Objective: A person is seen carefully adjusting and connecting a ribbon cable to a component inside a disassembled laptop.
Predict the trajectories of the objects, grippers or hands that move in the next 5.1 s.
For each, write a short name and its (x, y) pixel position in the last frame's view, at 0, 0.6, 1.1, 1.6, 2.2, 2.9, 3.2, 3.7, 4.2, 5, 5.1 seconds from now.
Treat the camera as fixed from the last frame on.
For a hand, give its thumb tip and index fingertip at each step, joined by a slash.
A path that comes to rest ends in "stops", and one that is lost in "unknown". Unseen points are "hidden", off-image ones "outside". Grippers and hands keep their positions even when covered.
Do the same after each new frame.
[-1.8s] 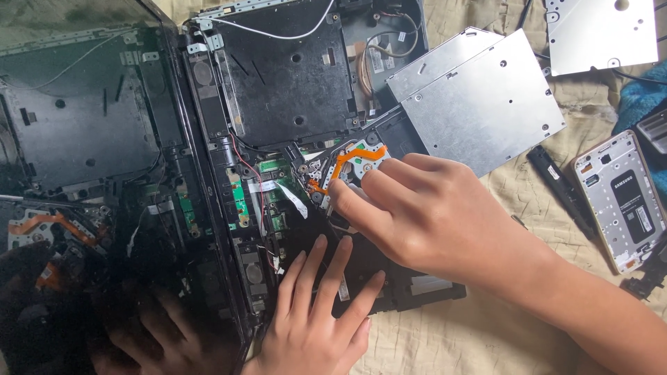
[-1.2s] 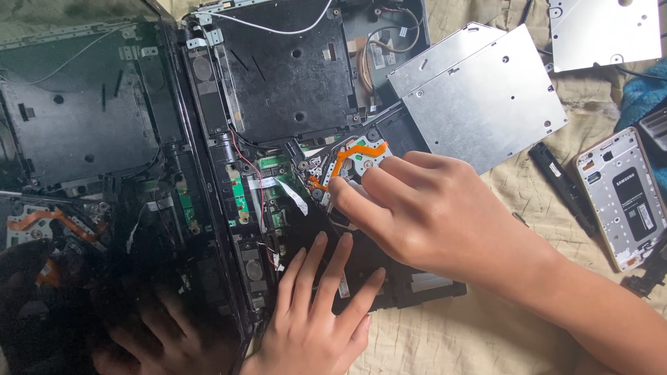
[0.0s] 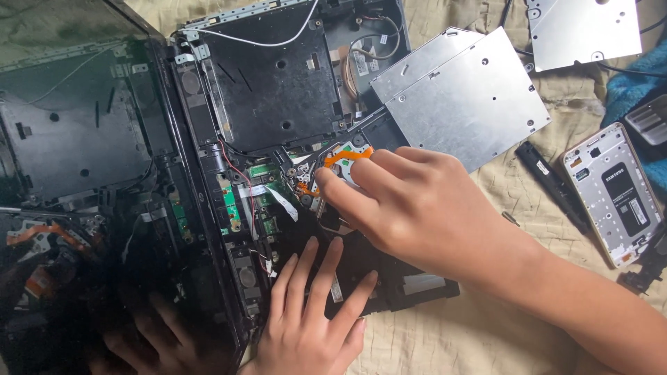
right hand: (341, 192)/(330, 171) (348, 194)/(329, 173) (348, 195)/(325, 171) (346, 194)/(327, 171) (349, 194)/(328, 173) (355, 197)/(317, 174) (358, 200)/(318, 172) (346, 221)/(301, 180) (347, 224)/(300, 184) (344, 227)/(301, 197) (339, 224)/(305, 195)

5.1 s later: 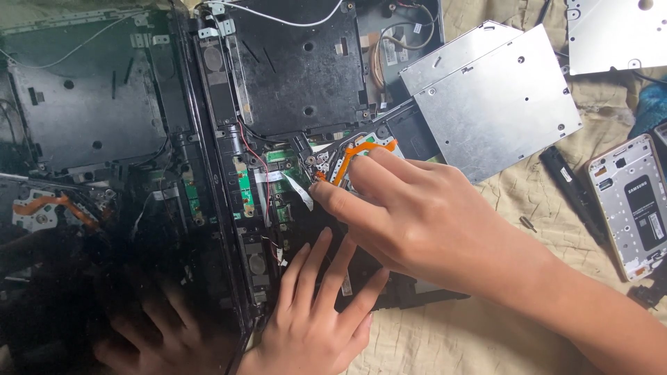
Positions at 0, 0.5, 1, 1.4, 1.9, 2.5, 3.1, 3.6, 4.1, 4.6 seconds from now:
right hand: (356, 215)/(326, 182) (355, 212)/(322, 180) (352, 209)/(328, 181) (346, 209)/(332, 185) (357, 218)/(320, 179) (347, 214)/(337, 188) (350, 211)/(358, 207) (358, 224)/(318, 187) (355, 218)/(314, 176) (345, 212)/(330, 191)

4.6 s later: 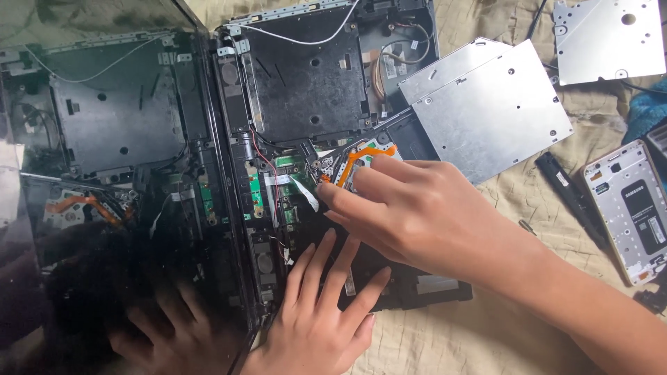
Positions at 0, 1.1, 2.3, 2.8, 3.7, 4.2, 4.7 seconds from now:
white-handled screwdriver: hidden hidden hidden hidden (474, 362) (504, 290) hidden
left hand: (369, 314)/(383, 268) (371, 313)/(384, 269) (371, 308)/(389, 266) (376, 311)/(390, 270) (366, 314)/(383, 276) (371, 312)/(388, 280) (387, 329)/(401, 278)
right hand: (347, 209)/(333, 188) (363, 215)/(327, 184) unknown

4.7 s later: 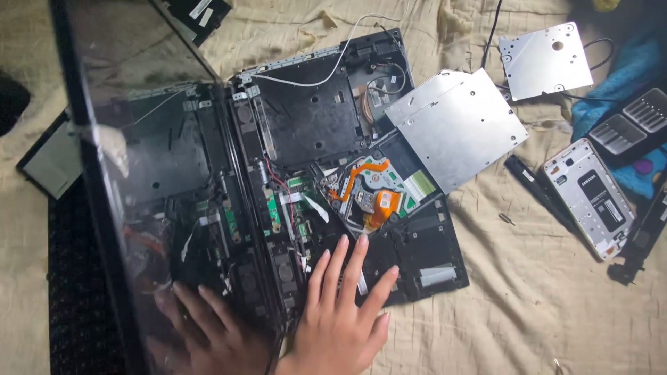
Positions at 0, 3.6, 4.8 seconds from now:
left hand: (389, 320)/(394, 269) (388, 323)/(402, 277) (349, 367)/outside
right hand: (161, 352)/(140, 332) (172, 360)/(170, 322) (495, 175)/(487, 149)

